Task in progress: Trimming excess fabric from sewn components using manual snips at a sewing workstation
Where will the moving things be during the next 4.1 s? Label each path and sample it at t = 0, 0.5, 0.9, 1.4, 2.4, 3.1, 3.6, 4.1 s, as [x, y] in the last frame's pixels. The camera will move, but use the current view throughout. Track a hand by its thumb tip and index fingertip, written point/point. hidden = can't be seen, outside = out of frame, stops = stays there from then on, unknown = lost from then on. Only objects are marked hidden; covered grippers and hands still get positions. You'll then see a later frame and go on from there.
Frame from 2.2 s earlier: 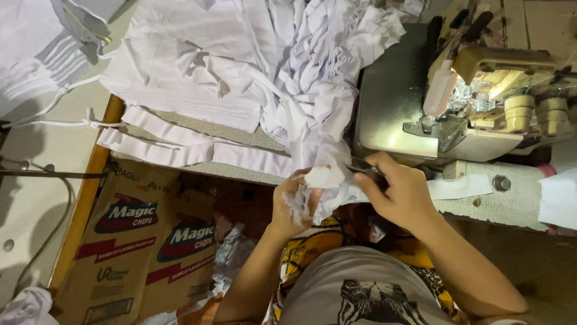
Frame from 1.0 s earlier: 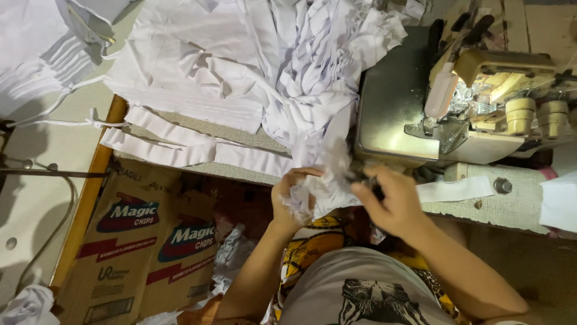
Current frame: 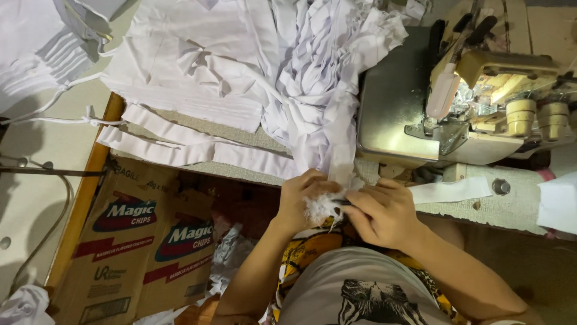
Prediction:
black thread snips: [346, 202] [357, 168] [353, 200] [364, 180] [366, 182] [361, 187] [379, 189] [365, 182]
bunch of sewn white fabric strips: [316, 95] [315, 97] [316, 97] [316, 99] [318, 97] [321, 96] [324, 89] [327, 95]
left hand: [338, 200]/[342, 191] [334, 203]/[338, 202] [337, 204]/[329, 189] [340, 205]/[342, 202] [338, 200]/[339, 196] [344, 203]/[345, 196] [350, 179]/[343, 180] [348, 186]/[339, 164]
right hand: [345, 207]/[345, 200] [353, 173]/[359, 164] [344, 200]/[347, 194] [358, 186]/[364, 175] [352, 188]/[360, 176] [349, 189]/[356, 180] [365, 188]/[368, 182] [354, 185]/[360, 176]

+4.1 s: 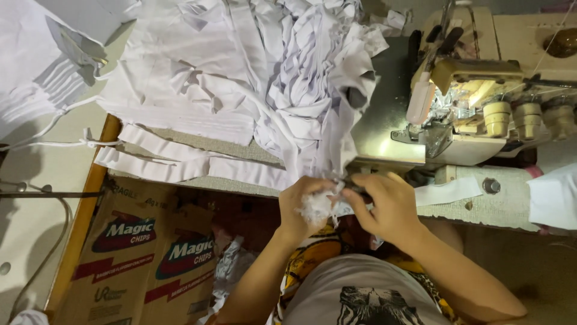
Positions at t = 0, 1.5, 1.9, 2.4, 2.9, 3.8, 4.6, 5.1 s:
black thread snips: [355, 188] [349, 177] [359, 177] [353, 183] [343, 189] [360, 180] [358, 178] [346, 201]
wad of white fabric trimmings: [316, 207] [305, 213] [307, 210] [305, 213] [315, 201] [315, 203] [306, 209] [320, 196]
left hand: [338, 193]/[328, 172] [324, 204]/[315, 185] [331, 207]/[318, 189] [332, 206]/[321, 195] [334, 198]/[326, 182] [337, 196]/[330, 165] [317, 196]/[316, 182] [336, 198]/[332, 187]
right hand: [344, 192]/[350, 183] [342, 181]/[347, 174] [354, 185]/[358, 174] [348, 192]/[352, 180] [338, 196]/[343, 184] [349, 186]/[355, 176] [351, 188]/[357, 179] [340, 204]/[344, 196]

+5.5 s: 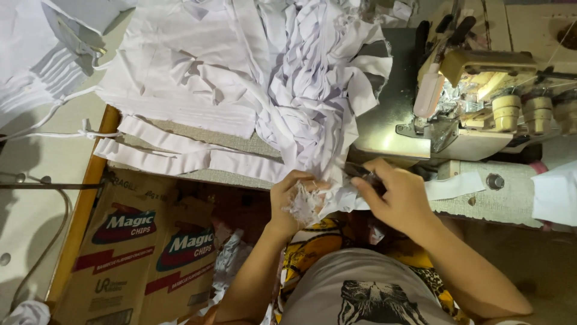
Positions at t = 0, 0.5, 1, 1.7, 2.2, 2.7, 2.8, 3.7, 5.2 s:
black thread snips: [368, 179] [355, 175] [349, 196] [356, 166] [347, 203] [344, 198] [364, 184] [351, 178] [355, 175]
wad of white fabric trimmings: [305, 205] [309, 208] [324, 193] [310, 210] [324, 197] [317, 199] [308, 201] [311, 203] [324, 209]
left hand: [325, 205]/[317, 197] [333, 199]/[331, 192] [354, 195]/[342, 170] [331, 192]/[327, 196] [340, 182]/[336, 178] [325, 195]/[315, 190] [323, 199]/[312, 191] [329, 199]/[317, 181] [339, 211]/[339, 193]
right hand: [355, 183]/[362, 174] [349, 180]/[353, 174] [346, 201]/[350, 191] [351, 172]/[357, 164] [345, 205]/[348, 199] [339, 202]/[340, 195] [348, 188]/[354, 177] [345, 182]/[350, 171] [350, 178]/[355, 169]

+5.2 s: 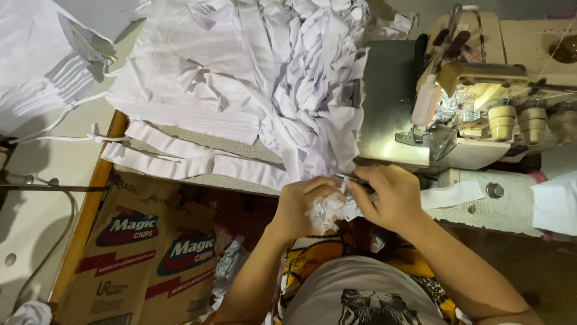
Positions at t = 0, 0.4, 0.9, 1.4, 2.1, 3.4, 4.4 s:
black thread snips: [355, 180] [345, 200] [360, 174] [358, 178] [359, 168] [328, 183] [340, 160]
wad of white fabric trimmings: [325, 212] [328, 206] [312, 211] [310, 213] [294, 194] [312, 188] [294, 199]
left hand: [340, 215]/[340, 197] [345, 200]/[343, 184] [337, 196]/[336, 194] [337, 199]/[335, 196] [312, 181]/[302, 179] [330, 182]/[332, 165] [310, 185]/[306, 177]
right hand: [350, 183]/[356, 174] [345, 202]/[345, 195] [354, 180]/[360, 173] [350, 182]/[354, 173] [352, 179]/[359, 171] [325, 188]/[330, 180] [338, 170]/[345, 161]

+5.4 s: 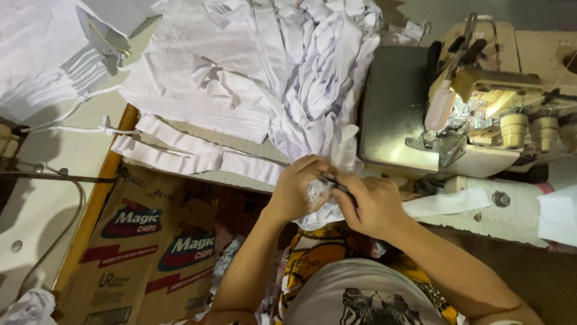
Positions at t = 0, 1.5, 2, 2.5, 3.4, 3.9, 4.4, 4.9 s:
black thread snips: [335, 184] [331, 189] [352, 174] [342, 195] [352, 172] [347, 190] [356, 169] [355, 167]
wad of white fabric trimmings: [317, 191] [317, 202] [309, 209] [319, 199] [316, 207] [324, 198] [316, 209] [317, 211]
left hand: [337, 186]/[334, 174] [328, 205]/[330, 183] [327, 204]/[326, 190] [332, 203]/[331, 174] [323, 209]/[333, 192] [335, 203]/[339, 180] [329, 206]/[334, 193] [330, 209]/[335, 194]
right hand: [336, 191]/[338, 184] [336, 200]/[339, 193] [349, 182]/[354, 171] [341, 199]/[343, 189] [348, 176]/[354, 169] [345, 197]/[348, 187] [352, 177]/[359, 169] [351, 174]/[358, 167]

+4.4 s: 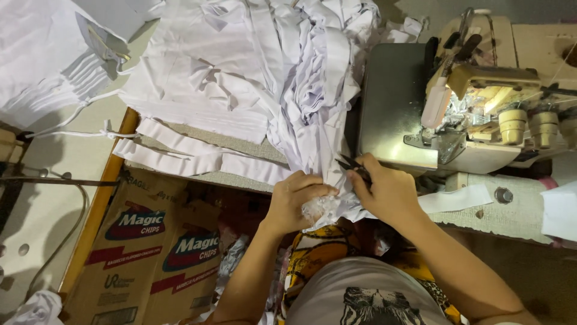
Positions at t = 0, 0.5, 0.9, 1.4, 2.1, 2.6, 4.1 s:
black thread snips: [355, 167] [354, 166] [347, 185] [342, 193] [347, 174] [332, 191] [316, 183]
wad of white fabric trimmings: [315, 209] [315, 211] [316, 206] [316, 202] [313, 205] [316, 189] [300, 189]
left hand: [328, 205]/[332, 192] [328, 208]/[333, 193] [329, 208]/[328, 192] [329, 202]/[333, 185] [324, 203]/[327, 186] [325, 200]/[328, 166] [316, 195]/[318, 157]
right hand: [351, 175]/[358, 167] [350, 172]/[357, 165] [342, 189]/[348, 179] [336, 198]/[341, 196] [339, 180]/[346, 171] [333, 197]/[332, 192] [315, 185]/[319, 179]

